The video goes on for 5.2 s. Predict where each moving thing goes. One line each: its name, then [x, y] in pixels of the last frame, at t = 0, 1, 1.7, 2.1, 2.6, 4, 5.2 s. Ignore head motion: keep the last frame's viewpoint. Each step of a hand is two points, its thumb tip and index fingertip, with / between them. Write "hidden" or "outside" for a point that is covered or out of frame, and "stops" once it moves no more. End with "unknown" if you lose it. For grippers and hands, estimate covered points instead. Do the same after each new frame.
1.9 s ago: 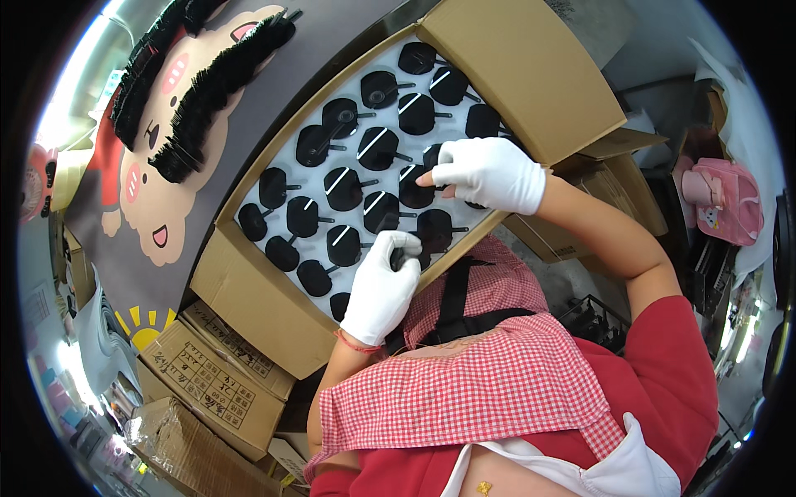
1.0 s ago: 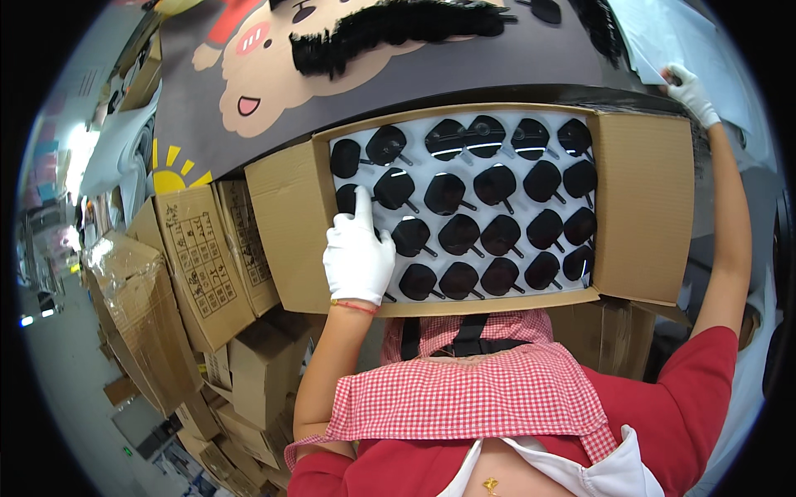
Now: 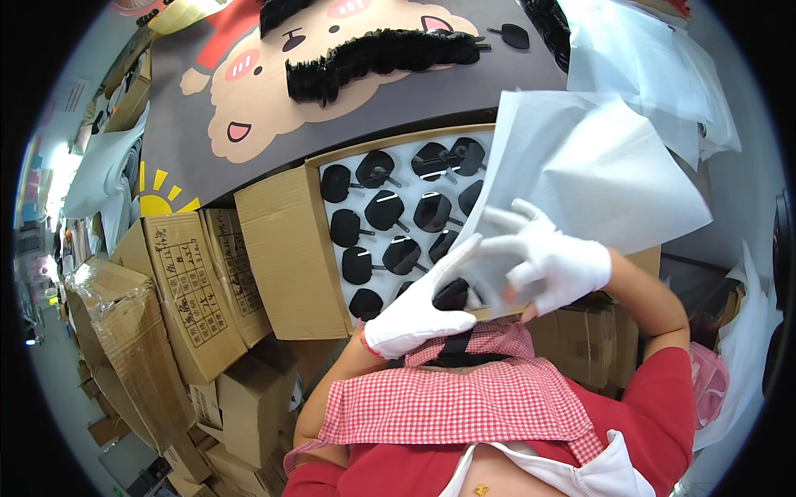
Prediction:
white foam sheet: [578, 180] [450, 228] stops
small stack of dark lenses: [450, 296] [391, 259] [377, 269] [388, 260] [428, 242] hidden hidden
stack of dark lenses: [318, 77] [318, 77] [318, 77] [318, 77] [318, 77] [318, 77] [281, 119]
left hand: [477, 323]/[474, 248] [387, 247]/[376, 214] [376, 250]/[360, 219] [381, 234]/[384, 210] [415, 217]/[416, 198] [467, 206]/[456, 164] [304, 115]/[257, 112]
right hand: [530, 308]/[526, 280] [431, 267]/[442, 229] [389, 193]/[397, 184] [508, 169]/[516, 164] [453, 259]/[460, 241] [494, 149]/[496, 132] [279, 81]/[291, 74]

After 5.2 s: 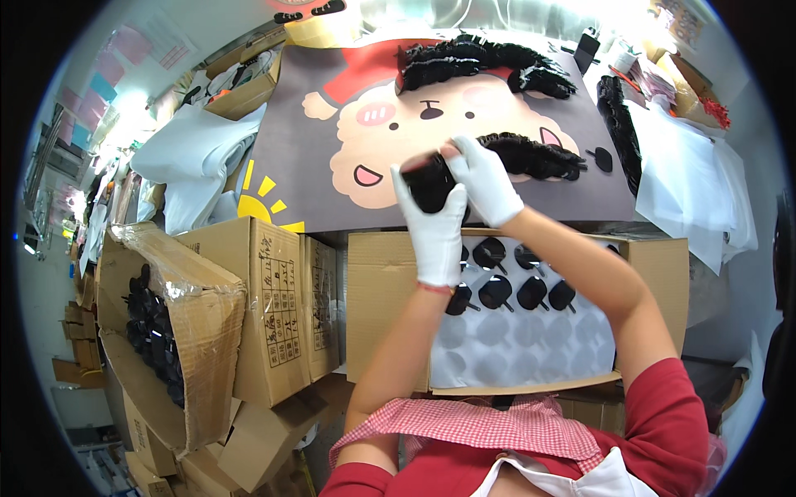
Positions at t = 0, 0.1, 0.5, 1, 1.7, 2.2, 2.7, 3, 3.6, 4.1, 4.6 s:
white foam sheet: hidden hidden hidden hidden hidden hidden hidden hidden [683, 228] [677, 204] [630, 270]
stack of dark lenses: [430, 184] [446, 231] [479, 375] [441, 392] [495, 386] [403, 409] [444, 396] [489, 377] [545, 345] [556, 339] [534, 363]
left hand: [460, 190]/[403, 168] [458, 225]/[410, 197] [483, 371]/[473, 332] [439, 370]/[455, 353] [508, 390]/[501, 346] [400, 383]/[403, 364] [446, 371]/[460, 353] [498, 351]/[508, 336] [556, 323]/[552, 302] [568, 316]/[558, 300] [545, 379]/[546, 332]
right hand: [442, 151]/[447, 148] [464, 200]/[468, 196] [499, 367]/[505, 361] [550, 344]/[555, 339] [512, 403]/[519, 387] [481, 386]/[488, 381] [598, 370]/[602, 369] [613, 347]/[618, 343] [660, 254]/[665, 246] [655, 212]/[658, 212] [592, 380]/[595, 364]

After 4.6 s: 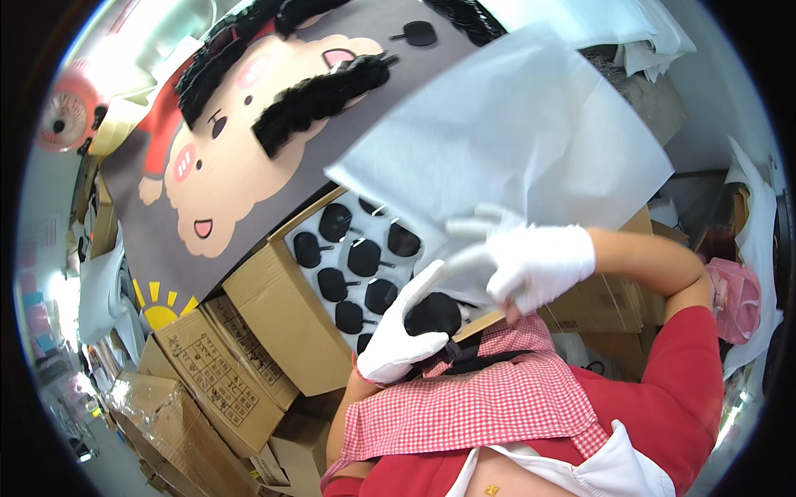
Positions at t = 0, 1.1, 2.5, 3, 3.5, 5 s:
white foam sheet: [504, 155] [421, 247] stops
stack of dark lenses: [433, 323] [379, 315] [362, 287] [391, 318] [376, 354] [381, 375]
left hand: [446, 342]/[439, 274] [373, 296]/[360, 271] [337, 260]/[328, 238] [395, 297]/[383, 279] [351, 323]/[365, 311] [366, 351]/[376, 338]
right hand: [519, 312]/[514, 292] [396, 311]/[402, 296] [510, 147]/[515, 139] [405, 323]/[415, 309] [386, 264]/[392, 254] [413, 303]/[417, 293]

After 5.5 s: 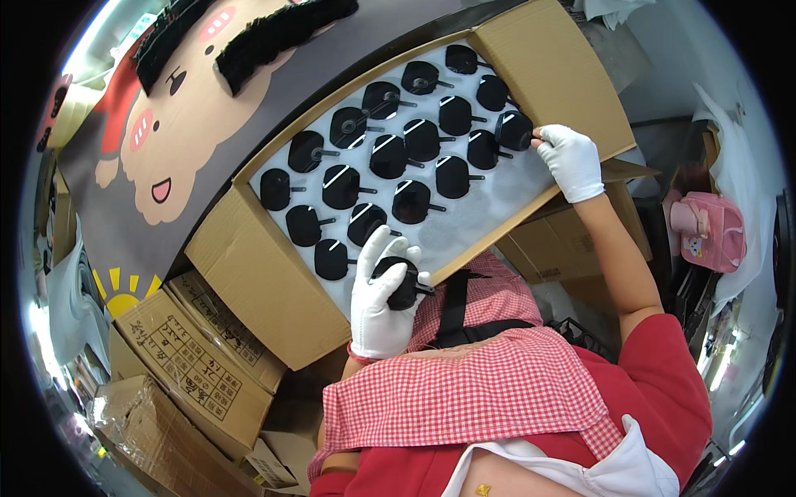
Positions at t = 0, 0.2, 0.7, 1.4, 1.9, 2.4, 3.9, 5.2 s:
white foam sheet: hidden hidden hidden hidden outside outside outside [435, 134]
stack of dark lenses: [398, 283] [418, 259] [369, 305] [533, 170] hidden hidden hidden hidden
stack of dark lenses: [245, 57] [245, 57] [245, 57] [245, 57] [245, 57] [243, 72] [441, 175] [325, 307]
left hand: [396, 268]/[380, 232] [419, 245]/[402, 210] [343, 315]/[323, 302] [432, 275]/[430, 253] [322, 125]/[324, 87] [189, 76]/[197, 60] [383, 128]/[434, 106] [261, 296]/[298, 236]
right hand: [530, 144]/[535, 136] [496, 197]/[499, 190] [401, 309]/[405, 295] [550, 180]/[557, 175] [366, 103]/[365, 80] [236, 52]/[228, 48] outside [438, 238]/[415, 227]

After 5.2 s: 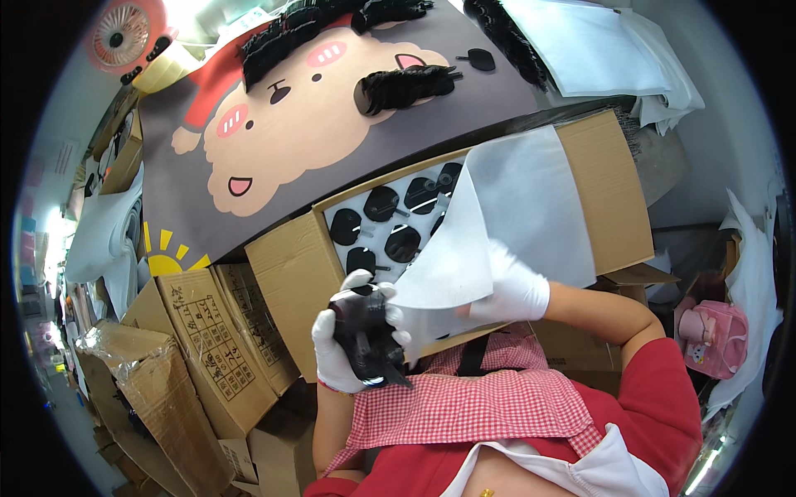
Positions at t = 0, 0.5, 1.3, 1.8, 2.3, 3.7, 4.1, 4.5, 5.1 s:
white foam sheet: [498, 230] [464, 241] [413, 239] [443, 240] [447, 252] stops
stack of dark lenses: [368, 335] [438, 346] [445, 322] [401, 289] [416, 300] [412, 288] [378, 323] [348, 339] [389, 341]
left hand: [321, 310]/[365, 273] [445, 311]/[479, 282] [419, 274]/[436, 259] [372, 256]/[382, 237] [418, 284]/[401, 247] [404, 260]/[393, 231] [364, 294]/[366, 267] [331, 304]/[354, 280] [376, 312]/[374, 287]
right hand: [471, 307]/[455, 293] [468, 224]/[461, 186] [416, 255]/[411, 200] [471, 270]/[468, 214] [436, 285]/[441, 278] [540, 172]/[544, 164] [388, 286]/[407, 266] [378, 264]/[381, 246] [387, 289]/[396, 264]

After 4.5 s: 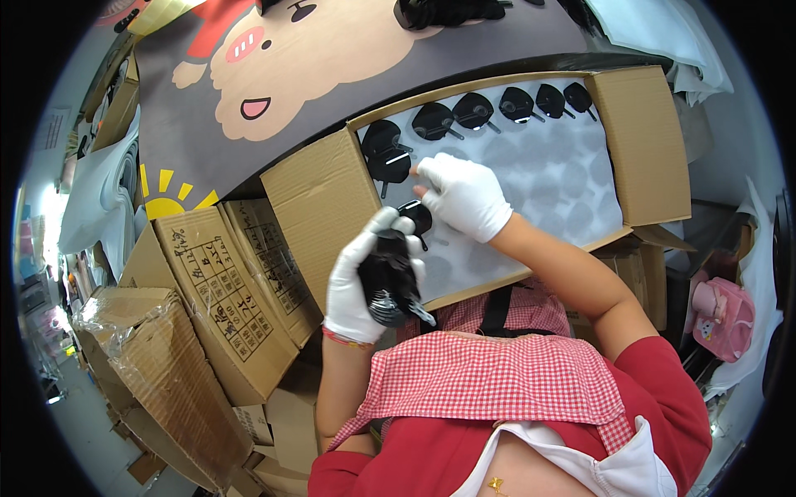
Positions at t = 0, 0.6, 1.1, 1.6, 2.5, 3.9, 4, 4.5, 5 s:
stack of dark lenses: [391, 278] [435, 279] [472, 273] [446, 269] [490, 285] [482, 298] [468, 302] [428, 341] [445, 319]
left hand: [369, 237]/[393, 209] [419, 246]/[413, 219] [478, 266]/[463, 233] [432, 224]/[438, 204] [500, 272]/[474, 235] [499, 298]/[476, 257] [471, 303]/[450, 269] [415, 316]/[423, 294] [453, 293]/[435, 265]
right hand: [416, 193]/[419, 173] [430, 220]/[438, 193] [491, 256]/[495, 247] [547, 164]/[551, 155] [507, 275]/[510, 265] [500, 306]/[501, 292] [487, 299]/[492, 287] [567, 246]/[571, 242] [612, 227]/[619, 225]

